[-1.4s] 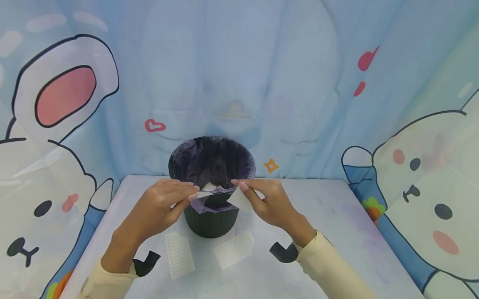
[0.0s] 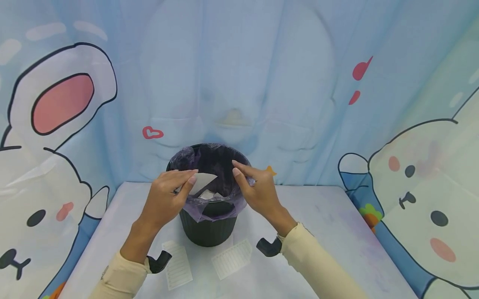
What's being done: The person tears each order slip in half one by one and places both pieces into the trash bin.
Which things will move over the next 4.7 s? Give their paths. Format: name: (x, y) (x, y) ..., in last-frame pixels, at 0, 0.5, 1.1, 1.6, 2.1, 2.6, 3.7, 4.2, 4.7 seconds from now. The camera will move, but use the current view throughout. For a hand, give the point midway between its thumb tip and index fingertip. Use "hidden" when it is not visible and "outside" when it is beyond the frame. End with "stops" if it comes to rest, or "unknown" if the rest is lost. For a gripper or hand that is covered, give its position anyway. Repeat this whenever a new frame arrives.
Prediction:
white paper order slip: (232, 258) (232, 258) (232, 258) (232, 258) (232, 258) (232, 258) (235, 255) (238, 241) (237, 244)
left hand: (211, 176) (212, 178) (205, 187) (178, 199) (166, 210) (164, 215) (169, 217) (184, 224) (210, 237)
right hand: (248, 165) (257, 167) (263, 185) (260, 228) (251, 245) (249, 248) (251, 253) (251, 246) (238, 251)

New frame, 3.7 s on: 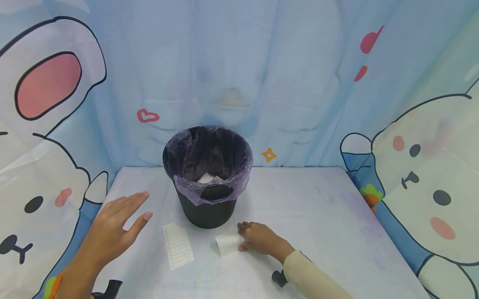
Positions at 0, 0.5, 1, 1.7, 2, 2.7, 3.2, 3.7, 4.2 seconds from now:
white paper order slip: (231, 243) (231, 231) (215, 241) (220, 238) (222, 235) (218, 239) (217, 237) (217, 240) (216, 241)
left hand: (166, 204) (181, 211) (209, 223) (226, 236) stops
right hand: (252, 236) (251, 230) (238, 236) (236, 230) (235, 228) (232, 233) (234, 227) (231, 237) (228, 236)

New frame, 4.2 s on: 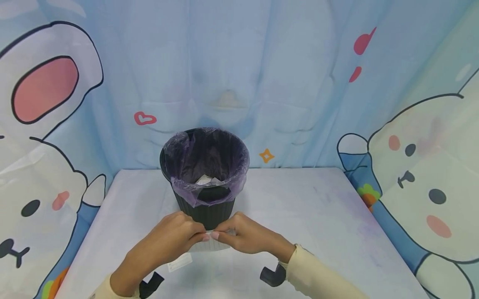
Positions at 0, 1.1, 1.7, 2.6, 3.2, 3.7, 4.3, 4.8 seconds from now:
white paper order slip: (211, 241) (210, 240) (211, 239) (212, 236) (212, 235) (212, 232) (212, 230) (212, 228)
right hand: (225, 236) (226, 233) (225, 230) (226, 227) (227, 225) (228, 223) stops

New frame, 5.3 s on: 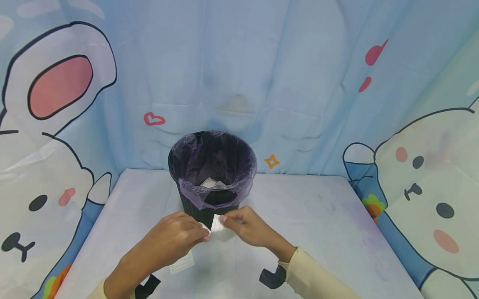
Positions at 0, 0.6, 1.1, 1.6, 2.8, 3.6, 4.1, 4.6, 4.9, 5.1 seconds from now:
white paper order slip: (219, 230) (220, 230) (220, 228) (222, 227) (224, 224) (235, 220) (240, 219) (243, 167) (236, 157) (229, 165)
left hand: (222, 236) (222, 238) (222, 238) (222, 238) (221, 239) (222, 239) (218, 225) (202, 192) (198, 177) (197, 171)
right hand: (236, 224) (243, 222) (243, 220) (241, 217) (243, 213) (250, 210) (255, 208) (262, 166) (253, 156) (249, 157)

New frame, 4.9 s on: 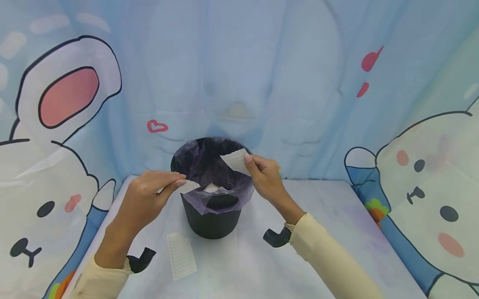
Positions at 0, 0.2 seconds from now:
white paper order slip: (237, 161) (230, 169)

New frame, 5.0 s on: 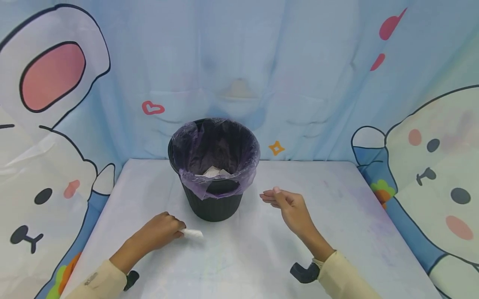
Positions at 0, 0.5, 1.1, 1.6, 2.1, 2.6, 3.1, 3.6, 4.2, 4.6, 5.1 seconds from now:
white paper order slip: (191, 233) (196, 226) (210, 224) (212, 224) (215, 225) (219, 223) (216, 234) (212, 243) (209, 239) (208, 238) (210, 244)
left hand: (198, 231) (203, 225) (214, 225) (219, 224) (223, 225) (223, 223) (221, 219) (223, 224) (220, 227) (217, 229) (219, 235)
right hand: (280, 190) (259, 203) (237, 219) (233, 221) (233, 221) (235, 218) (233, 229) (229, 238) (226, 235) stops

